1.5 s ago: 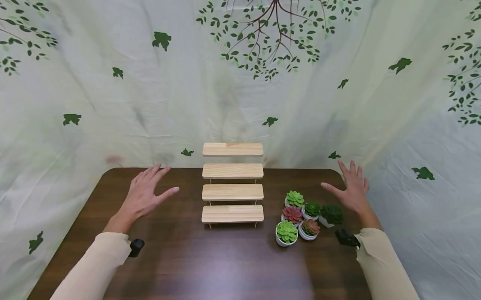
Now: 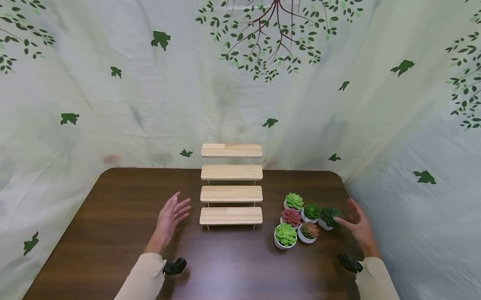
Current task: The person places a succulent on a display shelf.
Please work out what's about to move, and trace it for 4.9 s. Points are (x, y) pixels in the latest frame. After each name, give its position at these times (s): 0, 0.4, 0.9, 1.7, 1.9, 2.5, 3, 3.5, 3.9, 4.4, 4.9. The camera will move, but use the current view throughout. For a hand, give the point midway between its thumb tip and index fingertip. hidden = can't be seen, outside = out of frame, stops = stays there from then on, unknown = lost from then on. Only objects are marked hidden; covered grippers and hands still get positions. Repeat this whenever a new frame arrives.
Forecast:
dark green succulent in square white pot: (329, 218) (329, 218) (329, 218) (329, 219) (330, 219) (330, 218) (332, 214) (331, 202) (321, 193) (299, 182) (280, 168)
left hand: (173, 194) (177, 200) (192, 210) (197, 216) stops
right hand: (337, 206) (331, 215) (325, 219) (323, 220) (324, 220) (323, 219) (325, 213) (324, 202) (313, 192) (293, 183) (274, 169)

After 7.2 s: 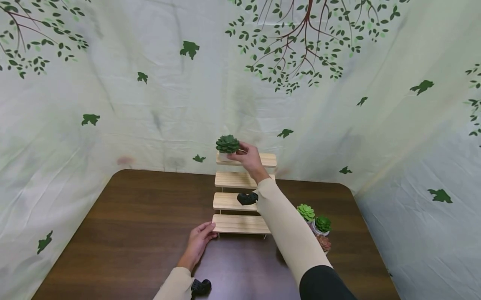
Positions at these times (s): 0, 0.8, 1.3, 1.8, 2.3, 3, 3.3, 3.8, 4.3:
right hand: (222, 148) (223, 148) (240, 154) (262, 165) (283, 181) (312, 201) (318, 211) (320, 226) (317, 226)

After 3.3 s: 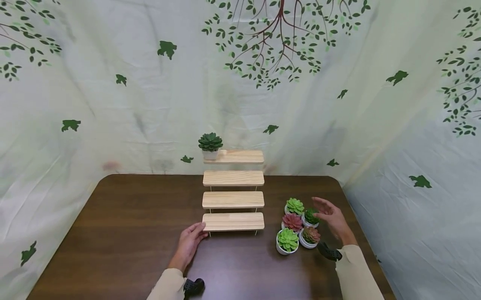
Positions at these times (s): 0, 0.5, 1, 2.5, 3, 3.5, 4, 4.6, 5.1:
green succulent in round white pot: (310, 217) (310, 217) (310, 218) (317, 208) (309, 201) (295, 188) (279, 178) (264, 162) (247, 153)
right hand: (306, 205) (309, 219) (306, 219) (310, 208) (302, 201) (288, 190) (273, 179) (259, 164) (241, 155)

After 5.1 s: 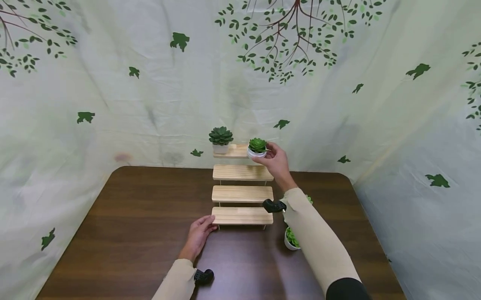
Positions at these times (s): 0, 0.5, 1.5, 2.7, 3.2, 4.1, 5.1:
green succulent in round white pot: (257, 148) (245, 145) stops
right hand: (251, 150) (239, 146) (245, 146) (292, 181) (306, 199) (309, 231) (307, 234)

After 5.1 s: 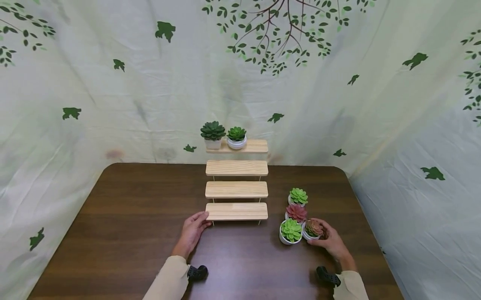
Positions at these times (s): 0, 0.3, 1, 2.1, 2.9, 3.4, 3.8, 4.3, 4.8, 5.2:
orange-brown succulent in round white pot: (313, 229) (314, 228) (320, 212) (294, 175) (274, 152) (263, 140) (259, 138) stops
right hand: (302, 229) (305, 229) (312, 211) (287, 175) (267, 152) (257, 141) (252, 138) (253, 139) (268, 150) (280, 164)

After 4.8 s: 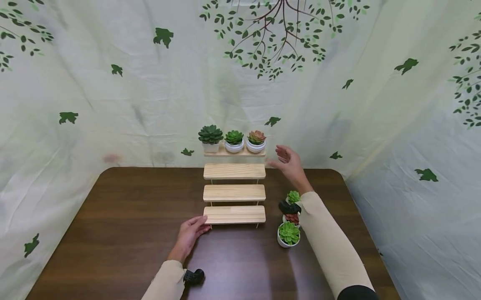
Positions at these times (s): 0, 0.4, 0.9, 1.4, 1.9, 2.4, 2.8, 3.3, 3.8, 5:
small light green succulent in white pot: (293, 198) (293, 198) (293, 198) (293, 198) (293, 198) (295, 199) (295, 199) (302, 196) (306, 191) (285, 177)
right hand: (265, 153) (277, 167) (292, 183) (299, 194) (294, 201) (290, 200) (291, 200) (296, 198) (300, 192) (277, 177)

